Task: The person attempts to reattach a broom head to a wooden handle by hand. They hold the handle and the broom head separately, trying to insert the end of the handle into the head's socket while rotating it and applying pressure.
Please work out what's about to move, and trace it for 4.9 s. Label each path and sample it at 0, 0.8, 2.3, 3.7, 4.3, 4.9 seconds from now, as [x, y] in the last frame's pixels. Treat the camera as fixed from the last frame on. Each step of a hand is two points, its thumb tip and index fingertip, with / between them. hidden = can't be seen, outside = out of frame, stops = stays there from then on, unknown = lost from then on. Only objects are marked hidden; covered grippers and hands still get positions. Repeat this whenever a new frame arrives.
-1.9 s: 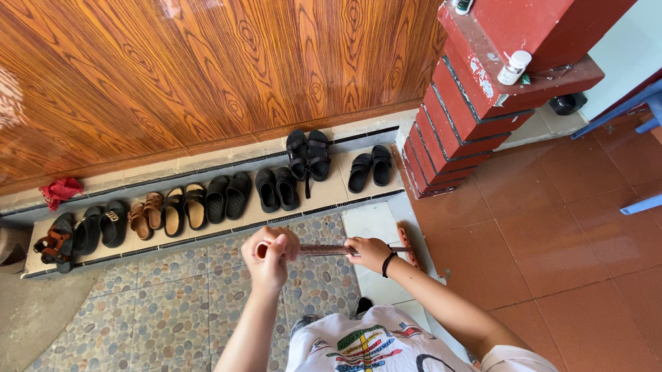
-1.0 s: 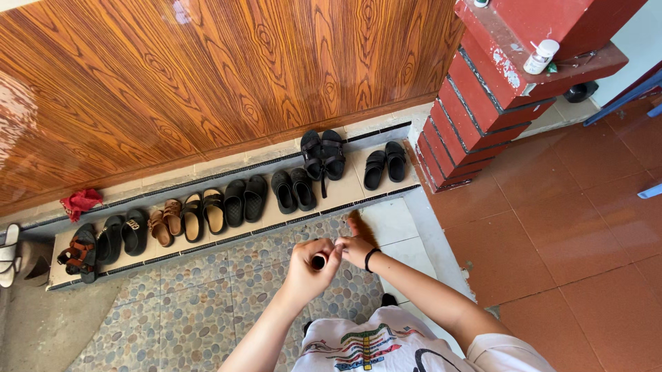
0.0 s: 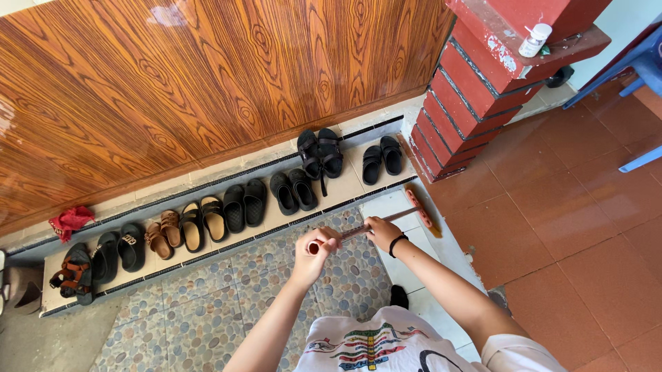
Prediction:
broom with long handle and orange head: [366, 227] [321, 259] [329, 261] [369, 255] [340, 304] [364, 284]
left hand: [333, 240]/[329, 250] [323, 269]/[316, 279] [324, 278]/[316, 288] [357, 276]/[353, 284] [371, 325]/[362, 337] [324, 318]/[317, 333]
right hand: [367, 233]/[368, 228] [314, 267]/[311, 262] [331, 265]/[335, 263] [364, 254]/[365, 251] [325, 306]/[323, 300] [362, 283]/[363, 278]

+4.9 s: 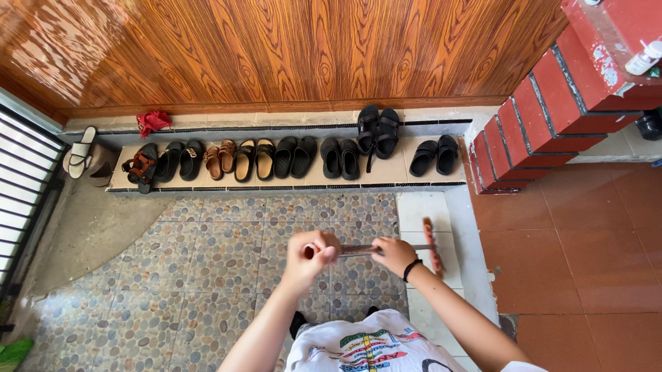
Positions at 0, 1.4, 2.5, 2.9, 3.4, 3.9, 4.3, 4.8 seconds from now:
broom with long handle and orange head: [378, 249] [350, 234] [281, 258] [324, 252] [343, 260] [290, 267] [282, 261] [347, 253]
left hand: [333, 249]/[321, 260] [303, 233]/[289, 241] [285, 272]/[269, 280] [261, 255]/[255, 269] [318, 245]/[310, 261] [301, 273]/[287, 284] [231, 276]/[222, 286] [308, 254]/[304, 263]
right hand: [375, 255]/[377, 251] [351, 240]/[355, 236] [281, 270]/[285, 261] [330, 256]/[336, 256] [345, 266]/[351, 265] [282, 270]/[284, 268] [285, 262]/[296, 262] [353, 255]/[356, 255]

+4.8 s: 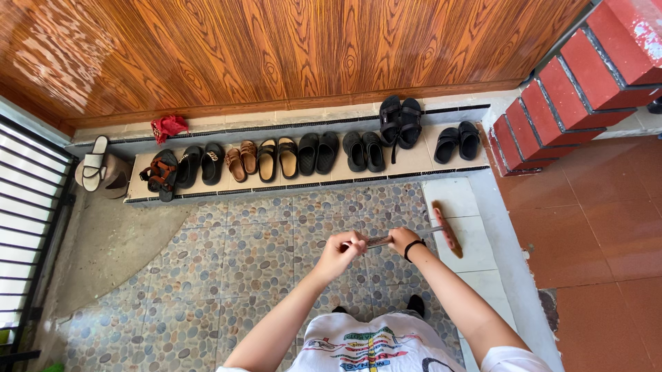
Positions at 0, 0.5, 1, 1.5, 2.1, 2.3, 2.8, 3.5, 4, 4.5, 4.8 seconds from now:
broom with long handle and orange head: [389, 240] [332, 252] [308, 260] [369, 247] [303, 279] [293, 286] [349, 243] [315, 256] [291, 298] [348, 251] [341, 240]
left hand: [361, 242]/[357, 252] [330, 259]/[324, 272] [282, 300]/[280, 306] [319, 236]/[331, 261] [316, 277]/[318, 295] [315, 295]/[303, 308] [290, 247]/[302, 268] [305, 264]/[311, 288] [324, 318]/[311, 327] [284, 277]/[306, 296] [309, 252]/[322, 271]
right hand: [388, 243]/[390, 243] [327, 253]/[326, 251] [302, 264]/[307, 260] [367, 252]/[371, 249] [297, 291]/[293, 287] [288, 296]/[285, 288] [348, 248]/[352, 244] [310, 261]/[311, 258] [283, 306]/[282, 300] [343, 257]/[347, 251] [341, 243]/[341, 239]

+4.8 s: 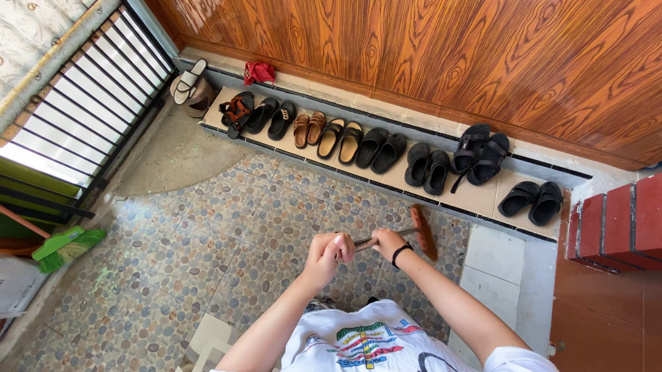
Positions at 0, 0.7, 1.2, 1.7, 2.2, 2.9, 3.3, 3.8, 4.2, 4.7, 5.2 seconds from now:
broom with long handle and orange head: [374, 242] [273, 251] [308, 237] [335, 243] [324, 244] [426, 301] [415, 286] [438, 306] [470, 358] [456, 293] [453, 265]
left hand: [339, 236]/[343, 260] [305, 246]/[290, 258] [209, 217]/[227, 241] [305, 212]/[297, 238] [337, 261]/[319, 262] [417, 251]/[398, 272] [455, 310]/[431, 312] [442, 306]/[419, 301] [494, 310]/[464, 317] [482, 302]/[456, 298] [461, 239]/[438, 241]
right hand: [373, 247]/[375, 242] [265, 263]/[269, 258] [309, 244]/[319, 244] [333, 249]/[339, 248] [314, 249]/[318, 247] [415, 299]/[422, 302] [398, 271]/[395, 269] [415, 291]/[420, 299] [450, 351]/[455, 359] [446, 274]/[476, 279] [435, 260]/[437, 265]

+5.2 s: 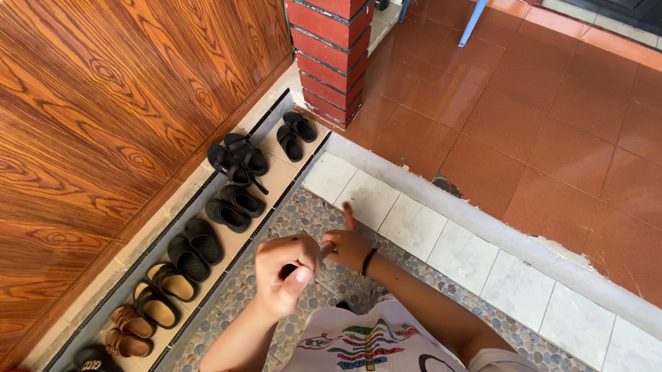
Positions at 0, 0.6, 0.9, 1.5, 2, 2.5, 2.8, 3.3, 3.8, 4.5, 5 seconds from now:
broom with long handle and orange head: [331, 247] [385, 226] [365, 222] [381, 212] [415, 210] [395, 206] [406, 202] [417, 207] [369, 192] [404, 170] [455, 169]
left hand: [306, 264]/[304, 276] [358, 203]/[358, 229] [366, 201]/[359, 227] [349, 197]/[357, 220] [403, 175]/[401, 205] [454, 180]/[446, 194] [435, 192]/[421, 214] [402, 170]/[405, 201] [414, 162]/[409, 177] [326, 122]/[339, 149] [423, 142]/[413, 138]
right hand: [323, 250]/[328, 248] [378, 236]/[382, 232] [352, 232]/[357, 226] [365, 227]/[373, 224] [398, 225]/[406, 223] [368, 222]/[361, 207] [379, 222]/[389, 219] [398, 223]/[406, 221] [343, 204]/[346, 185] [388, 190]/[397, 187] [438, 186]/[446, 185]

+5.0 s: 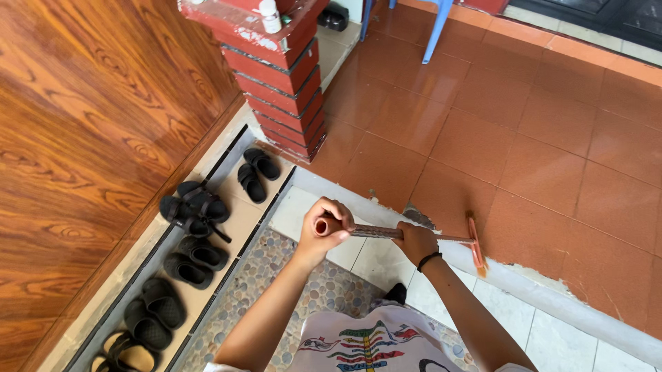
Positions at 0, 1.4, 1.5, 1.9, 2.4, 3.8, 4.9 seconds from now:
broom with long handle and orange head: [399, 234] [467, 178] [464, 173] [480, 142] [511, 170] [498, 118] [561, 104]
left hand: [347, 231]/[337, 225] [481, 158]/[470, 169] [488, 154]/[475, 164] [491, 108]/[468, 120] [481, 132]/[477, 134] [461, 137]/[463, 132] [528, 142]/[520, 139]
right hand: [393, 239]/[401, 236] [445, 193]/[447, 192] [439, 184]/[440, 184] [447, 166]/[453, 161] [490, 186]/[499, 187] [492, 101]/[494, 100] outside

